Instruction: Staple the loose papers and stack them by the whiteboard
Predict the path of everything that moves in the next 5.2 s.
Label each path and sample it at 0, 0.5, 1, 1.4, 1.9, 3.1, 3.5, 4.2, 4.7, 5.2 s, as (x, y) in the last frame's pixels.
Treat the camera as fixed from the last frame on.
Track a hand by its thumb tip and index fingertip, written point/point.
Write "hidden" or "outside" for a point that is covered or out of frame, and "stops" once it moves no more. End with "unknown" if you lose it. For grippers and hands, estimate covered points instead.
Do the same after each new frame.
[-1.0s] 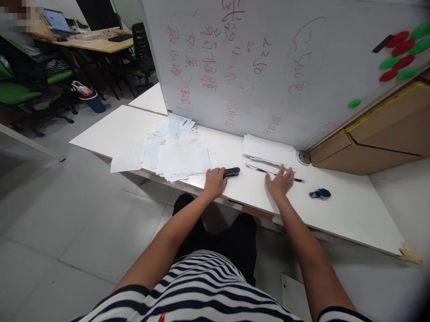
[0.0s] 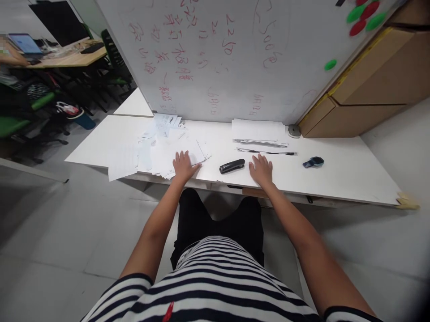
set of blank white sheets: (181, 151) (180, 149) (183, 151) (198, 156) (250, 181) (251, 189) (253, 190) (248, 190) (250, 187) (249, 168)
left hand: (200, 164)/(190, 153) (193, 161)/(188, 158) (191, 164)/(192, 163) (204, 168)/(205, 167) (248, 205)/(253, 204) (222, 176)/(219, 179) (226, 180)/(223, 178) (229, 195)/(226, 187) (231, 190)/(232, 188) (228, 173)/(228, 170)

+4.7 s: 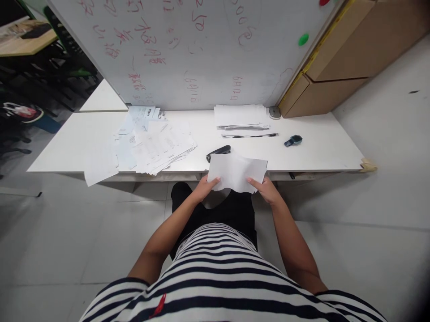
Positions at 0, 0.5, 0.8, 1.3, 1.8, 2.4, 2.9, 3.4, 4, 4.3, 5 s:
set of blank white sheets: (237, 172) (234, 154) (233, 155) (232, 156) (236, 155) (238, 159) (261, 171) (253, 175) (254, 176) (250, 172) (243, 171)
left hand: (219, 177)/(220, 176) (215, 161)/(215, 159) (218, 161)/(214, 158) (221, 159)/(218, 154) (223, 158)/(219, 154) (223, 160)/(221, 157) (224, 155)/(219, 151) (224, 157)/(221, 153) (223, 157)/(222, 153) (224, 158)/(223, 153) (232, 142)/(228, 138)
right hand: (248, 179)/(247, 175) (250, 156)/(250, 152) (252, 154)/(255, 146) (248, 157)/(251, 146) (252, 155)/(251, 151) (253, 167)/(251, 167) (272, 183)/(272, 180) (267, 184)/(266, 181) (267, 185)/(266, 182) (264, 180)/(262, 177) (257, 178)/(255, 174)

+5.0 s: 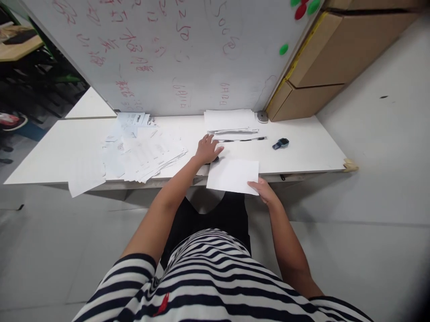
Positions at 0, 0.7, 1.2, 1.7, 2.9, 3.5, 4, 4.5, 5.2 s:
black stapler: (212, 158) (211, 160) (212, 159) (210, 160) (208, 159) (207, 154) (208, 154) (209, 155) (202, 155)
set of blank white sheets: (234, 175) (235, 172) (235, 172) (235, 173) (245, 172) (241, 161) (227, 118) (224, 121) (224, 121)
left hand: (222, 147)/(218, 143) (223, 151)/(221, 148) (221, 147)/(219, 143) (217, 156)/(217, 151) (210, 161)/(209, 155) (209, 157)/(207, 151) (209, 156)/(206, 150) (209, 155)/(206, 150) (182, 147)/(176, 140)
right hand: (247, 182)/(245, 178) (249, 178)/(248, 176) (252, 176)/(250, 173) (254, 176)/(252, 175) (266, 179)/(265, 176) (262, 165)/(261, 163) (240, 121)/(244, 120) (242, 126)/(251, 122) (231, 161)/(233, 155)

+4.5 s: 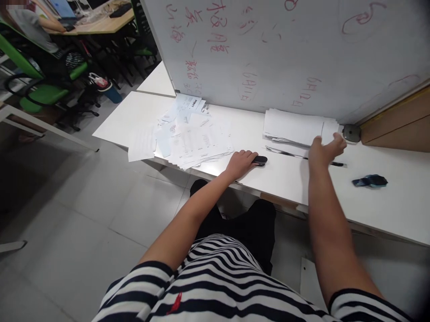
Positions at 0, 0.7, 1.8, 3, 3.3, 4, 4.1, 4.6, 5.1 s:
set of printed sheets: hidden hidden (202, 139) (208, 140) (206, 144) (248, 187) (251, 186) (270, 166) (267, 167)
left hand: (258, 163)/(256, 156) (232, 145)/(227, 136) (208, 141)/(205, 144) (210, 149)/(206, 150) (206, 146)/(204, 148) (225, 171)/(221, 170) (229, 170)/(226, 168) (254, 160)/(251, 154) (264, 161)/(262, 152)
right hand: (316, 139)/(331, 136) (283, 178)/(288, 171) (283, 178)/(288, 170) (284, 178)/(288, 170) (284, 178)/(288, 170) (277, 203)/(272, 184) (277, 197)/(267, 184) (291, 177)/(286, 162) (280, 175)/(274, 167)

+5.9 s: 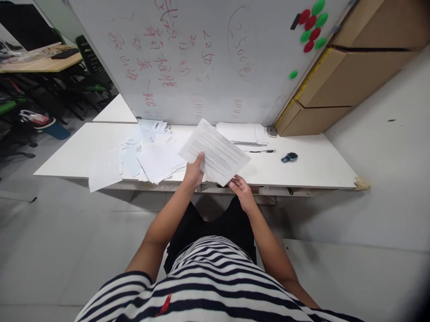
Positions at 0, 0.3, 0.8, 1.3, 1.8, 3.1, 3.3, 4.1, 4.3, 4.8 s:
set of printed sheets: (214, 153) (224, 165) (230, 164) (244, 174) (252, 186) (237, 185) stops
left hand: (204, 153)/(203, 147) (212, 163)/(211, 157) (211, 167)/(211, 165) (216, 169)/(216, 163) (218, 167)/(215, 162) (216, 164)/(216, 163) (215, 162)/(216, 164) (215, 161)/(215, 165) (220, 156)/(219, 159) (226, 154)/(222, 153)
right hand: (232, 182)/(232, 173) (236, 180)/(233, 175) (245, 170)/(242, 167) (256, 186)/(255, 183) (265, 195)/(264, 191) (251, 193)/(249, 190) (250, 193)/(249, 190) (252, 191)/(252, 187) stops

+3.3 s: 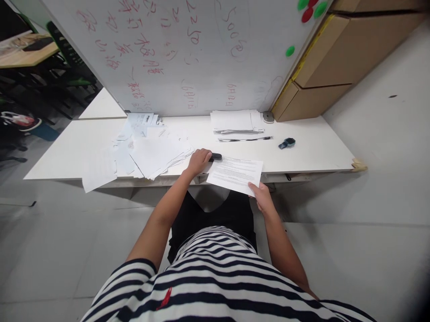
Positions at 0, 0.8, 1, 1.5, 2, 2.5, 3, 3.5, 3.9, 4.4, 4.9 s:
set of printed sheets: (235, 175) (236, 174) (236, 174) (237, 174) (237, 174) (234, 174) (240, 177) (236, 181) (235, 179) (235, 173) (234, 119)
left hand: (211, 154)/(212, 156) (210, 153)/(211, 157) (215, 147)/(214, 151) (221, 145)/(218, 144) (222, 146)/(219, 146) (216, 158)/(210, 153) (210, 155)/(203, 155) (210, 155)/(203, 155) (210, 154)/(203, 155) (208, 154)/(203, 155) (212, 154)/(204, 154)
right hand: (248, 182)/(246, 180) (250, 180)/(249, 177) (250, 180)/(250, 177) (251, 180)/(250, 176) (250, 181)/(250, 177) (249, 181)/(248, 177) (257, 182)/(255, 178) (255, 187)/(252, 181) (253, 186)/(250, 182) (252, 178)/(250, 175) (248, 120)/(249, 119)

